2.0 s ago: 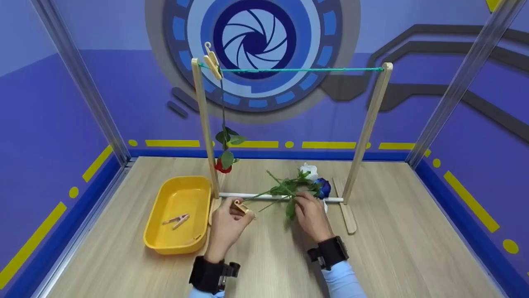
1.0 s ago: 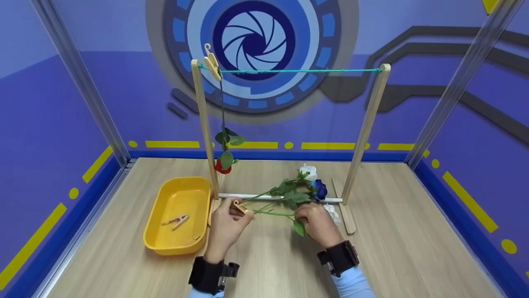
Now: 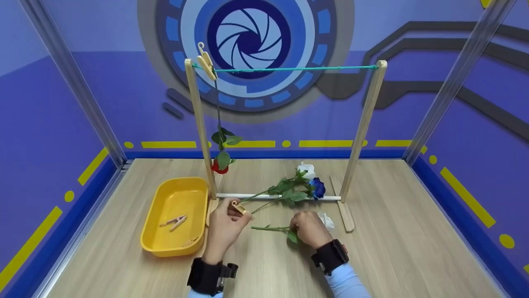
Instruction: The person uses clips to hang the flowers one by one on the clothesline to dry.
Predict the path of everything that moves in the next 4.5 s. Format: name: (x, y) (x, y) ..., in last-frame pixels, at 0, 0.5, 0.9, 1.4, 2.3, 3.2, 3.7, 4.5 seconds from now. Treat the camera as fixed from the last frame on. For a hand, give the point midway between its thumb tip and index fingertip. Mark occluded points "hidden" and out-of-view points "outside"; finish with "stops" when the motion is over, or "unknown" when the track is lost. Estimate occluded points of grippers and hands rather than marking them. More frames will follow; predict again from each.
large white rose: (294, 228) (294, 228) (294, 228) (293, 229) (291, 223) (281, 203) (276, 176) (262, 140)
yellow hooked clip: (240, 209) (240, 209) (240, 209) (240, 209) (241, 208) (247, 165) (245, 126) (237, 74)
left hand: (249, 212) (249, 212) (250, 211) (249, 212) (248, 208) (255, 166) (253, 128) (242, 72)
right hand: (299, 230) (298, 230) (295, 224) (293, 233) (289, 223) (282, 196) (275, 173) (262, 136)

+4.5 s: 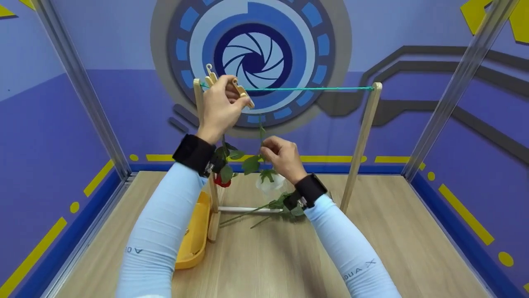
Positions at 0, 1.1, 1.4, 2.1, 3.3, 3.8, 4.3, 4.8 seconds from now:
large white rose: (264, 155) (256, 139) (255, 136) (252, 135) stops
yellow hooked clip: (242, 94) (238, 79) (243, 85) (244, 85) (243, 91) stops
left hand: (247, 92) (240, 76) (242, 80) (244, 81) (239, 83) (235, 110) (236, 139) (242, 167)
right hand: (265, 152) (257, 129) (255, 127) (252, 123) (252, 129) (265, 140) (283, 161) (297, 184)

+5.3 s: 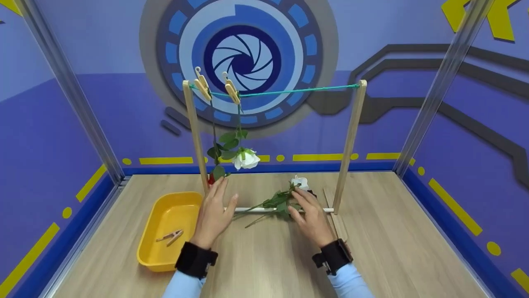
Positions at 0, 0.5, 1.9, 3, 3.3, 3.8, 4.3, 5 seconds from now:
pink hooked clip: (171, 237) (171, 237) (171, 237) (171, 237) (175, 237) (181, 236) (187, 236) (188, 226)
left hand: (236, 190) (240, 213) (241, 227) (200, 223) (189, 228) (188, 233) (190, 242) (191, 233)
right hand: (294, 202) (294, 216) (273, 229) (237, 232) (235, 233) (230, 232) stops

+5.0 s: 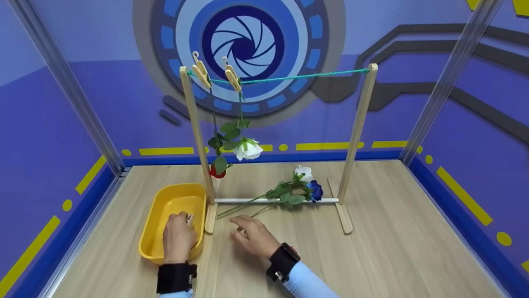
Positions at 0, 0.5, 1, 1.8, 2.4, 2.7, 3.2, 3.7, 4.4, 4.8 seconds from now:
pink hooked clip: (189, 219) (214, 215) (242, 225) (255, 229) (255, 225) (254, 224) (248, 221) (245, 220) stops
left hand: (193, 225) (217, 218) (245, 227) (258, 229) (255, 229) (257, 228) (253, 227) stops
right hand: (234, 227) (245, 223) (255, 222) (261, 230) (264, 227) (262, 227) (266, 226) (274, 214) (277, 215) (282, 216)

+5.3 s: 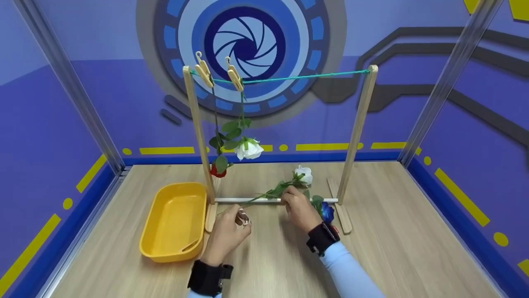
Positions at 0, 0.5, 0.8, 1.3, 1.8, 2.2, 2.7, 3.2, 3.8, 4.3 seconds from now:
pink hooked clip: (243, 219) (243, 218) (244, 217) (249, 214) (256, 197) (260, 183) (261, 152) (263, 125) (263, 100) (263, 84)
blue rose: (308, 203) (303, 205) (302, 206) (300, 205) (294, 206) (292, 206) (292, 198) (289, 182) (282, 161) (280, 150)
left hand: (251, 224) (250, 223) (252, 223) (260, 219) (266, 203) (269, 190) (268, 159) (269, 127) (268, 102) (265, 83)
right hand: (288, 205) (295, 204) (293, 205) (295, 198) (296, 190) (295, 187) (292, 177) (289, 160) (285, 142) (283, 130)

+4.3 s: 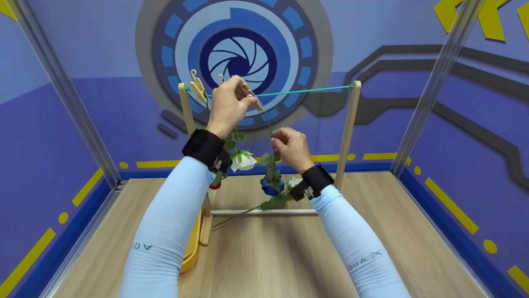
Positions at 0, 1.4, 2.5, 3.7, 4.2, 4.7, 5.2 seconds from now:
blue rose: (272, 161) (267, 142) (263, 144) stops
left hand: (256, 98) (256, 90) (259, 87) (225, 155) (227, 190) (233, 213) (240, 225)
right hand: (275, 142) (269, 122) (267, 123) (288, 163) (293, 186) (293, 206) (294, 218)

